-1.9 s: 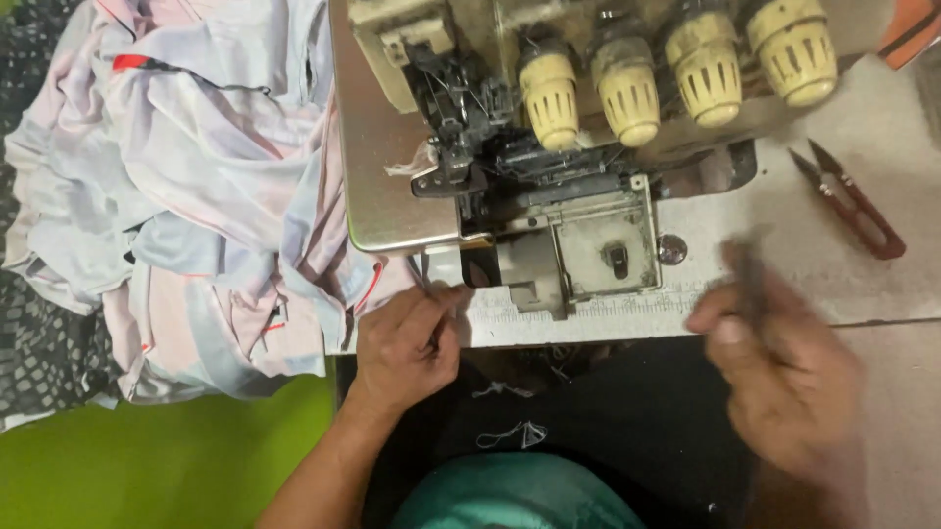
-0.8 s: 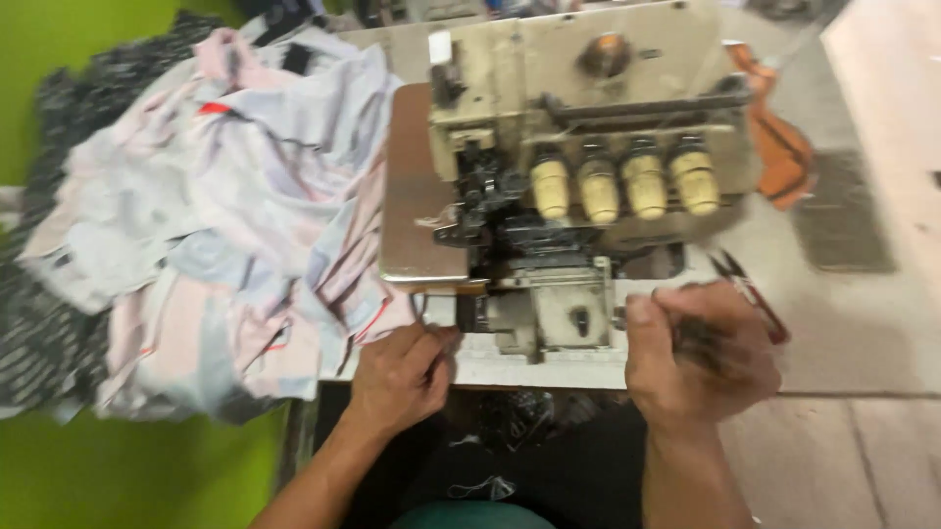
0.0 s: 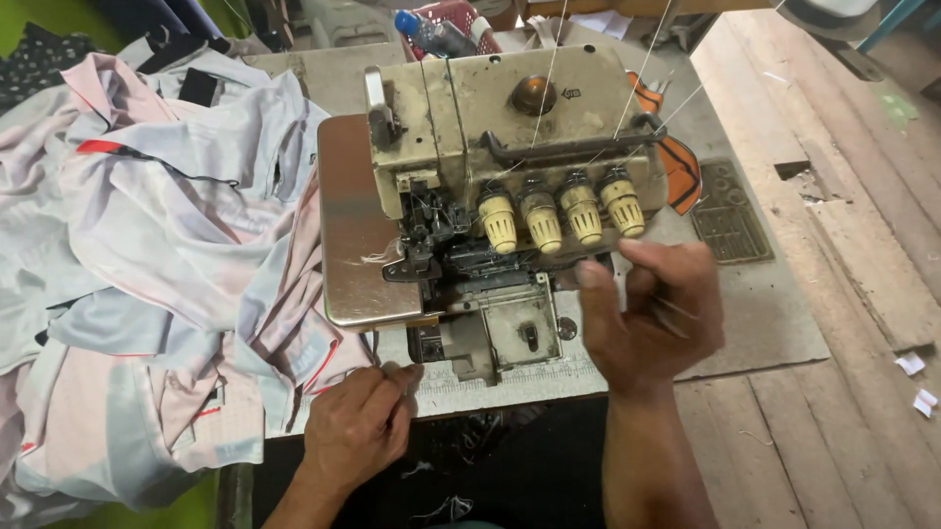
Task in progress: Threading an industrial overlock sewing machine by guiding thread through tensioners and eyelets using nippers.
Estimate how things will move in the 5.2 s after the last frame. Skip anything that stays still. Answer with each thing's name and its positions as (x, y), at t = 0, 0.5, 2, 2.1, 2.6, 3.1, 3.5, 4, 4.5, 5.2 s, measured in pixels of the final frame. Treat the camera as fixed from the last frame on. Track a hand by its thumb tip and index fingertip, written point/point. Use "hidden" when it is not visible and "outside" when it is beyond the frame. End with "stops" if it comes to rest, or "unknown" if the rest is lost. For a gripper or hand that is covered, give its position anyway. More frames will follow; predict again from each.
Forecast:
metal tweezers: (665, 312) (619, 312) (501, 296) (503, 292) (479, 272) (475, 267) (487, 274) (510, 285) (485, 295) (474, 293)
right hand: (601, 260)/(630, 246) (595, 234)/(603, 226) (506, 316)/(504, 289) (506, 307)/(503, 279) (498, 288)/(484, 268) (503, 286)/(473, 263) (509, 289)/(496, 271) (510, 298)/(501, 276) (489, 301)/(488, 285) (488, 303)/(481, 292)

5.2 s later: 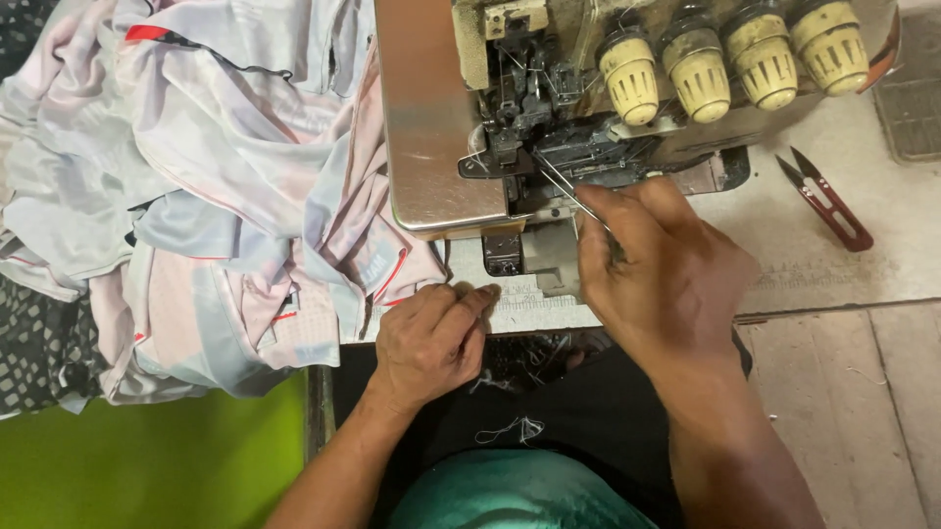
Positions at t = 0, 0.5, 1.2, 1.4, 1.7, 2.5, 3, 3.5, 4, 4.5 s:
metal tweezers: (573, 195) (562, 175) (593, 186) (594, 180) (599, 187) (629, 192) (580, 173) (614, 179) (572, 187) (628, 183)
left hand: (476, 302)/(484, 294) (481, 304)/(487, 297) (485, 298)/(502, 282) (548, 204)/(555, 168) (546, 174)/(524, 175) (535, 172)/(538, 174) (537, 205)/(544, 208) (535, 178)/(547, 181) (510, 199)/(514, 201) (513, 197)/(518, 192)
right hand: (590, 209)/(583, 194) (597, 198)/(572, 177) (611, 205)/(603, 192) (617, 202)/(610, 188) (617, 204)/(612, 193) (609, 209)/(620, 181) (562, 172)/(556, 163) (595, 173)/(592, 165) (563, 189)/(557, 178) (588, 169)/(584, 174)

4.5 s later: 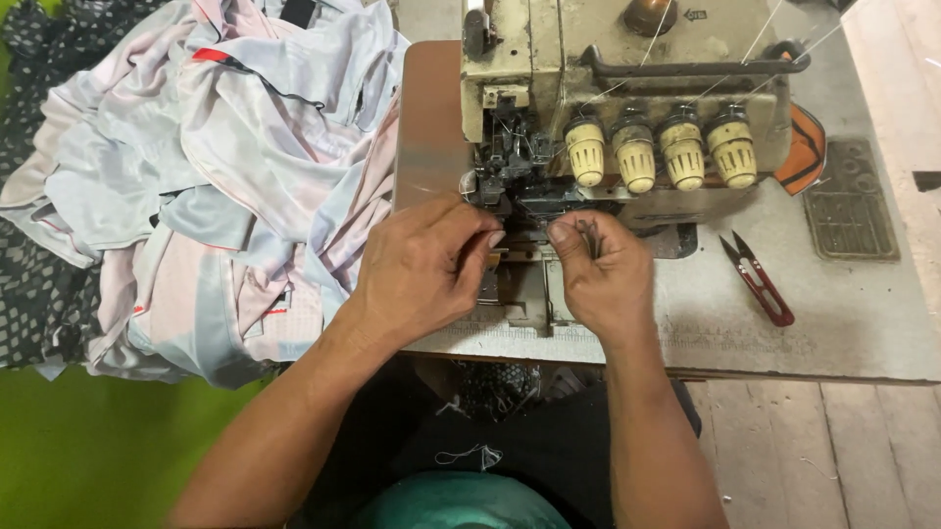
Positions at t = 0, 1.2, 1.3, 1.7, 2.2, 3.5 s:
metal tweezers: (588, 240) (670, 280) (683, 265) (640, 238) (641, 248) (638, 261)
white thread: (515, 232) (547, 235) (549, 231) (561, 226) hidden (550, 256)
left hand: (490, 234)/(494, 232) (514, 210)/(525, 225) (514, 211)/(524, 226) (502, 216)/(524, 230) (505, 222)/(518, 231) (524, 238)/(537, 253)
right hand: (557, 223)/(553, 227) (648, 249)/(639, 217) (649, 236)/(655, 195) (594, 216)/(614, 184) (595, 212)/(603, 214) (600, 243)/(576, 224)

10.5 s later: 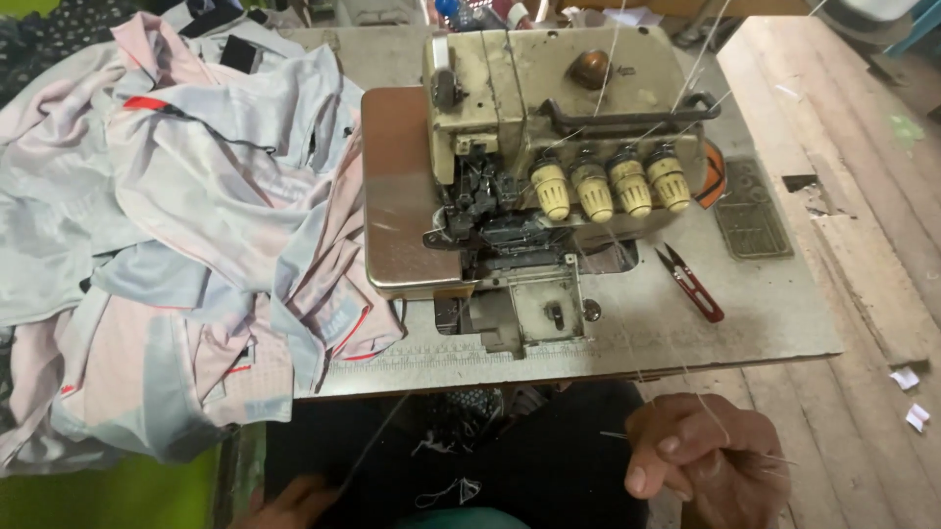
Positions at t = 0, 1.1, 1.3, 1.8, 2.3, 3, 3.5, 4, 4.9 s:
metal tweezers: (691, 447) (714, 451) (781, 435) (686, 345) (530, 272) (489, 263) (624, 359) (548, 289) (518, 302)
white thread: (647, 316) (634, 317) (665, 316) (596, 262) (478, 258) (467, 258) (545, 285) (523, 241) (501, 246)
left hand: (355, 512)/(363, 470) (510, 361)/(519, 366) (511, 353)/(530, 356) (468, 331)/(480, 336) (431, 278)/(448, 286) (447, 278)/(460, 293) (429, 275)/(449, 283) (416, 270)/(430, 276) (417, 281)/(433, 288)
right hand: (704, 446)/(669, 444) (730, 479)/(706, 477) (762, 429)/(736, 434) (641, 336)/(617, 322) (508, 275)/(493, 249) (476, 269)/(472, 260) (607, 329)/(592, 335) (542, 285)/(526, 230) (513, 297)/(499, 244)

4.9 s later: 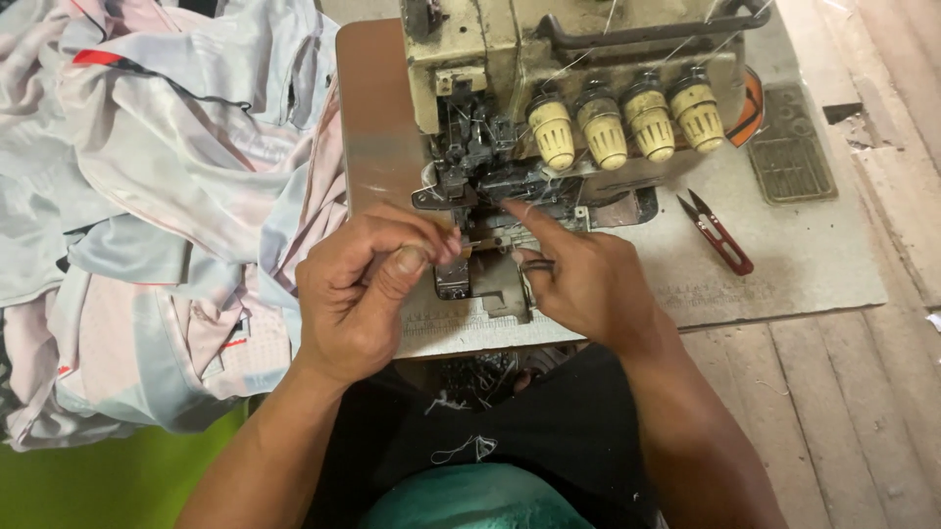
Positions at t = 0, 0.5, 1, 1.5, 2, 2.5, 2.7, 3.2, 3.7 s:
metal tweezers: (535, 266) (849, 350) (681, 488) (593, 344) (559, 284) (535, 300) stops
white thread: (515, 206) (731, 246) (602, 364) (567, 256) (520, 216) (516, 214) (524, 210) (538, 208) (539, 197)
left hand: (417, 253)/(436, 259) (458, 272)/(475, 281) (529, 299)/(536, 307) (531, 311)/(530, 327) (464, 266)/(479, 285) (454, 266)/(466, 286) (473, 261)/(485, 279) (504, 261)/(518, 268) (505, 265)/(514, 269)
right hand: (529, 260)/(512, 202) (891, 345)/(832, 345) (608, 479)/(561, 477) (601, 250)/(576, 225) (561, 222)/(556, 195) (552, 194)/(553, 195) (544, 195)/(545, 199) (559, 197)/(566, 201) (565, 210)/(561, 213)

